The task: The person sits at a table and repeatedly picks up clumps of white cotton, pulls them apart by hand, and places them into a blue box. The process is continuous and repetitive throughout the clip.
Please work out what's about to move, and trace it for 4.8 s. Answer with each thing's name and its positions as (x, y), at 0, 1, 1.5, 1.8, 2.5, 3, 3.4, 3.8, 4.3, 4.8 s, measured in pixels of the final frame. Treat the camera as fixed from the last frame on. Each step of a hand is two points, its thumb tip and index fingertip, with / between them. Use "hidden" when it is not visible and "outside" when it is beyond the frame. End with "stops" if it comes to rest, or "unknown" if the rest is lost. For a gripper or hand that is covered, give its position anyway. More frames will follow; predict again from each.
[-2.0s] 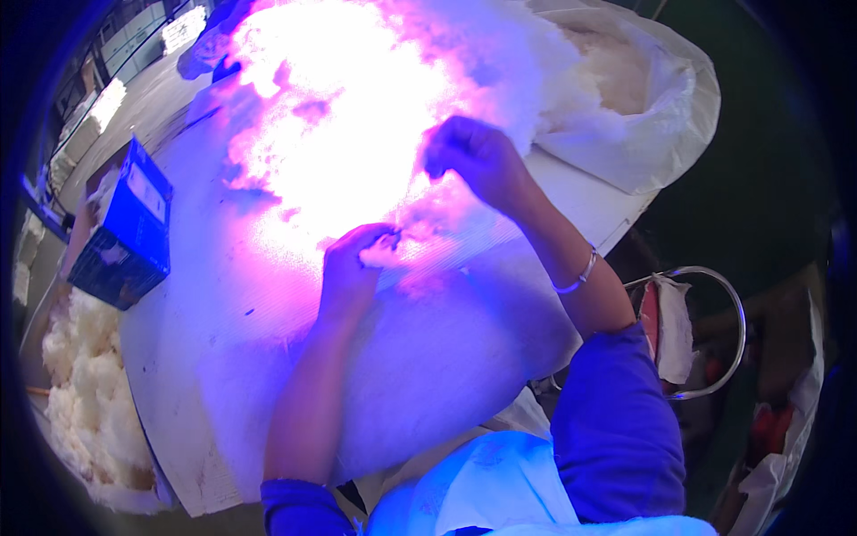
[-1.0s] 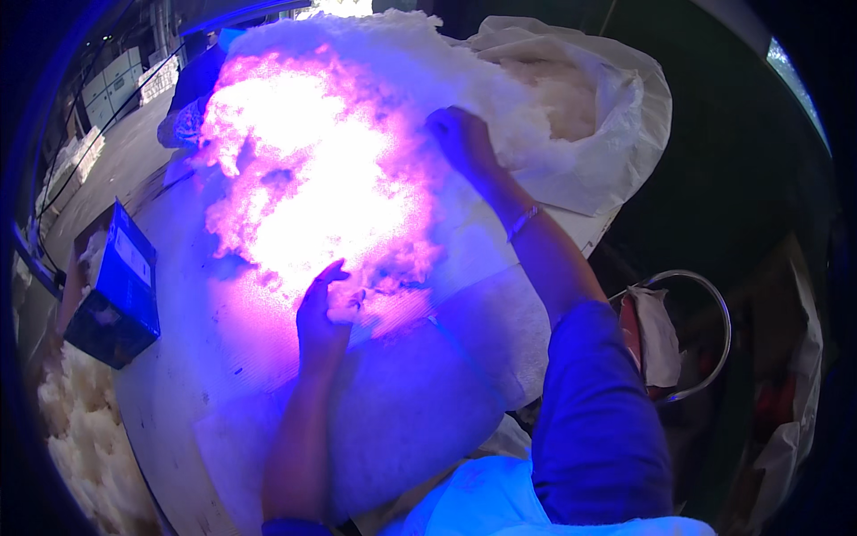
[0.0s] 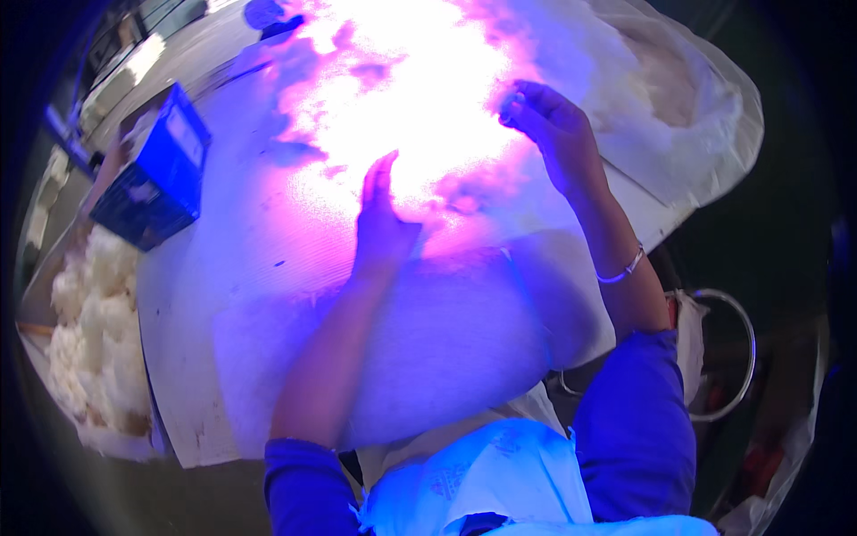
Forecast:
pile of fluffy white cotton: (415, 94) (401, 89) (406, 91) (409, 109) (423, 114) (417, 100) (413, 91) (407, 89) (418, 82) (406, 90)
left hand: (439, 206)/(394, 152) (383, 184)/(354, 152) (365, 184)/(339, 144) (335, 216)/(344, 191) (335, 210)/(351, 188) (311, 210)/(306, 162) (287, 175)/(270, 156) (320, 175)/(306, 149) (316, 174)/(296, 147) (329, 185)/(327, 166)
right hand: (514, 107)/(509, 89) (423, 41)/(413, 30) (374, 166)/(364, 145) (460, 98)/(447, 104) (362, 161)/(356, 119) (367, 116)/(362, 103) (310, 93)/(312, 83) (333, 152)/(332, 145) (324, 111)/(327, 107) (352, 94)/(355, 90)

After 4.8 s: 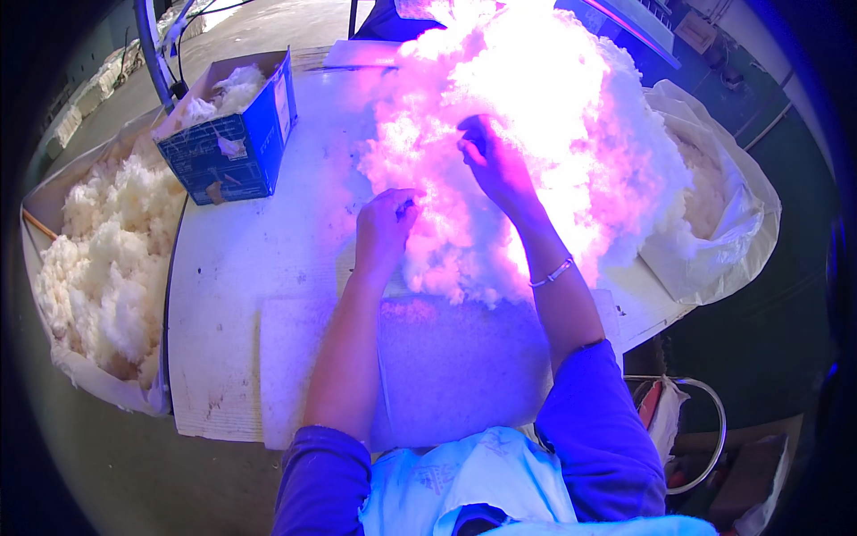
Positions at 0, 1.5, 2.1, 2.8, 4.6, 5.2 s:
pile of fluffy white cotton: (509, 154) (505, 161) (506, 154) (518, 160) (518, 161) (508, 174)
small wad of cotton bits: (406, 208) (426, 183) (420, 218) (404, 214) (422, 209) (389, 201)
left hand: (413, 211)/(416, 194) (418, 199)/(413, 175) (429, 218)/(427, 203) (414, 214)/(415, 199) (444, 215)/(442, 176) (399, 206)/(404, 191)
right hand: (464, 141)/(465, 136) (435, 170)/(425, 168) (385, 163)/(378, 153) (519, 154)/(523, 129) (471, 212)/(468, 207) (539, 186)/(537, 166)

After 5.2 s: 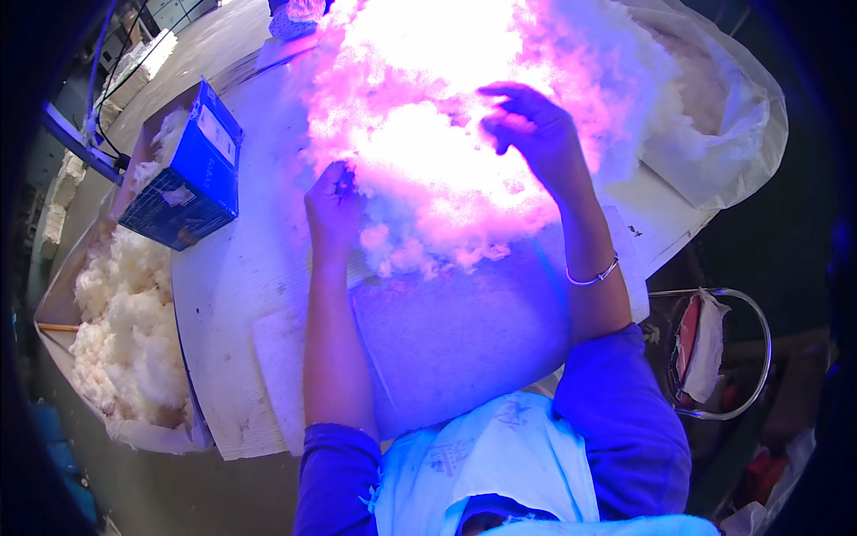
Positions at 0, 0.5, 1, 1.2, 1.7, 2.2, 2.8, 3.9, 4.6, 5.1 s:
pile of fluffy white cotton: (455, 114) (454, 118) (460, 119) (463, 116) (474, 122) (459, 123) (473, 113) (470, 137) (461, 123) (463, 124)
small wad of cotton bits: (345, 182) (367, 183) (349, 175) (351, 169) (389, 182) (333, 179) hidden (383, 198) (402, 191) (420, 198)
left hand: (357, 183)/(357, 167) (379, 183)/(378, 164) (376, 159)/(366, 160) (379, 159)/(368, 157) (400, 188)/(401, 164) (345, 183)/(335, 156) (460, 219)/(451, 193) (405, 200)/(397, 189) (420, 214)/(422, 196) (431, 212)/(423, 188)
right hand: (487, 117)/(480, 96) (459, 165)/(444, 140) (427, 175)/(412, 158) (419, 186)/(407, 159) (442, 144)/(435, 143) (498, 192)/(474, 181) (477, 172)/(468, 170) (496, 186)/(479, 175) (455, 189)/(438, 175) (444, 199)/(432, 185)

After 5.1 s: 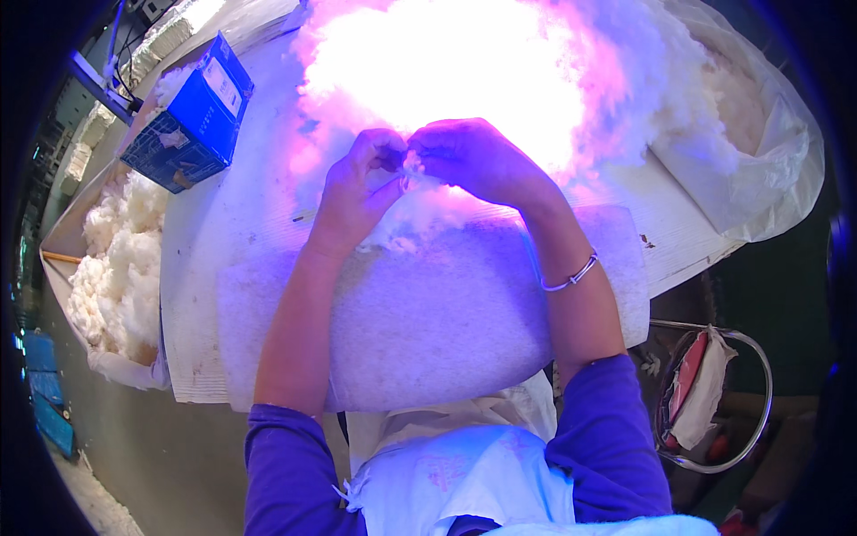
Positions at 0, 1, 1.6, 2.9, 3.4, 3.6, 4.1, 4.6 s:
small wad of cotton bits: (398, 161) (334, 154) hidden (421, 176) (400, 207) (394, 201) (381, 180) (370, 172)
left hand: (411, 178)/(404, 151) (364, 144)/(360, 133) (372, 133)/(356, 111) (441, 203)/(435, 132) (423, 214)/(425, 203) (421, 205)/(410, 199) (411, 181)/(398, 164) (413, 165)/(395, 128)
right hand: (423, 164)/(412, 148) (514, 63)/(517, 44) (401, 161)/(393, 149) (438, 192)/(430, 186) (543, 79)/(538, 62) (492, 148)/(485, 131) (483, 139)/(483, 124) (478, 141)/(481, 138)

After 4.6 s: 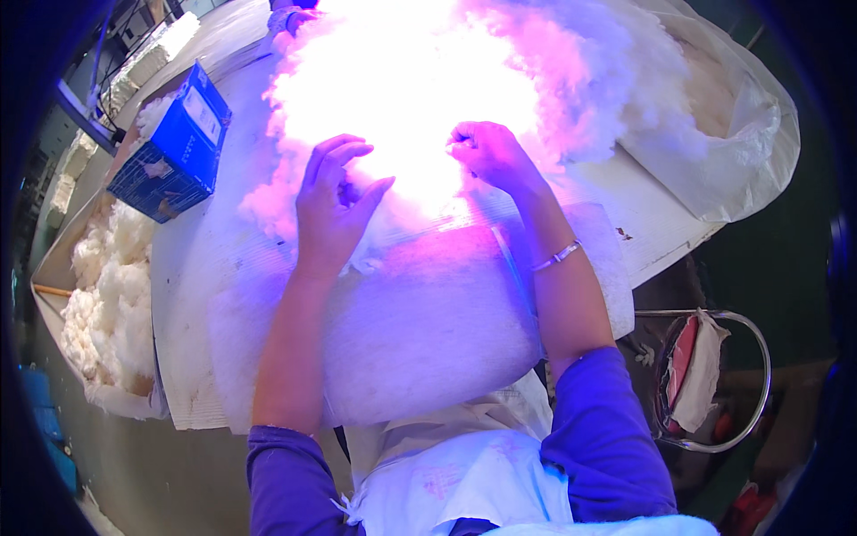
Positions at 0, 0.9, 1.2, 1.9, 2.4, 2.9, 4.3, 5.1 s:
pile of fluffy white cotton: (415, 100) (411, 111) (423, 105) (419, 112) (434, 92) (404, 100) (417, 117) (419, 107)
small wad of cotton bits: (348, 192) (351, 184) (365, 190) (350, 195) (409, 208) hidden hidden hidden
left hand: (389, 182)/(369, 147) (377, 169)/(368, 139) (386, 191)/(384, 149) (382, 195)/(379, 174) (417, 216)/(423, 170) (429, 234)/(429, 213) (390, 228)/(384, 170) (345, 201)/(354, 203)
right hand: (450, 153)/(453, 151) (415, 207)/(397, 198) (401, 179)/(397, 174) (520, 159)/(514, 147) (415, 226)/(405, 218) (496, 96)/(498, 74) (428, 184)/(405, 165) (423, 176)/(411, 163)

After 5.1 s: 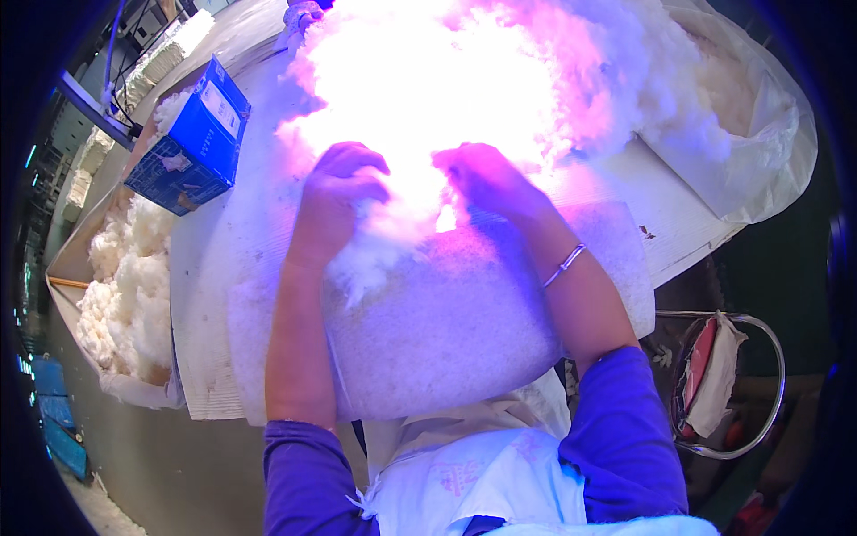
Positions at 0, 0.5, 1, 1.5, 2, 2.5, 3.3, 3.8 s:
pile of fluffy white cotton: (442, 100) (434, 113) (440, 107) (434, 109) (427, 110) (416, 114) (422, 111) (417, 119)
left hand: (367, 194)/(377, 196) (328, 187)/(353, 167) (368, 191)/(390, 193) (328, 180)/(333, 167) (364, 186)/(364, 158) (382, 178)/(379, 147) (377, 221)/(370, 163) (365, 194)/(363, 175)
right hand: (446, 169)/(434, 156) (480, 116)/(474, 92) (417, 167)/(411, 153) (430, 165)/(423, 135) (429, 149)/(428, 144) (464, 110)/(457, 96) (397, 192)/(388, 179) (472, 92)/(463, 87)

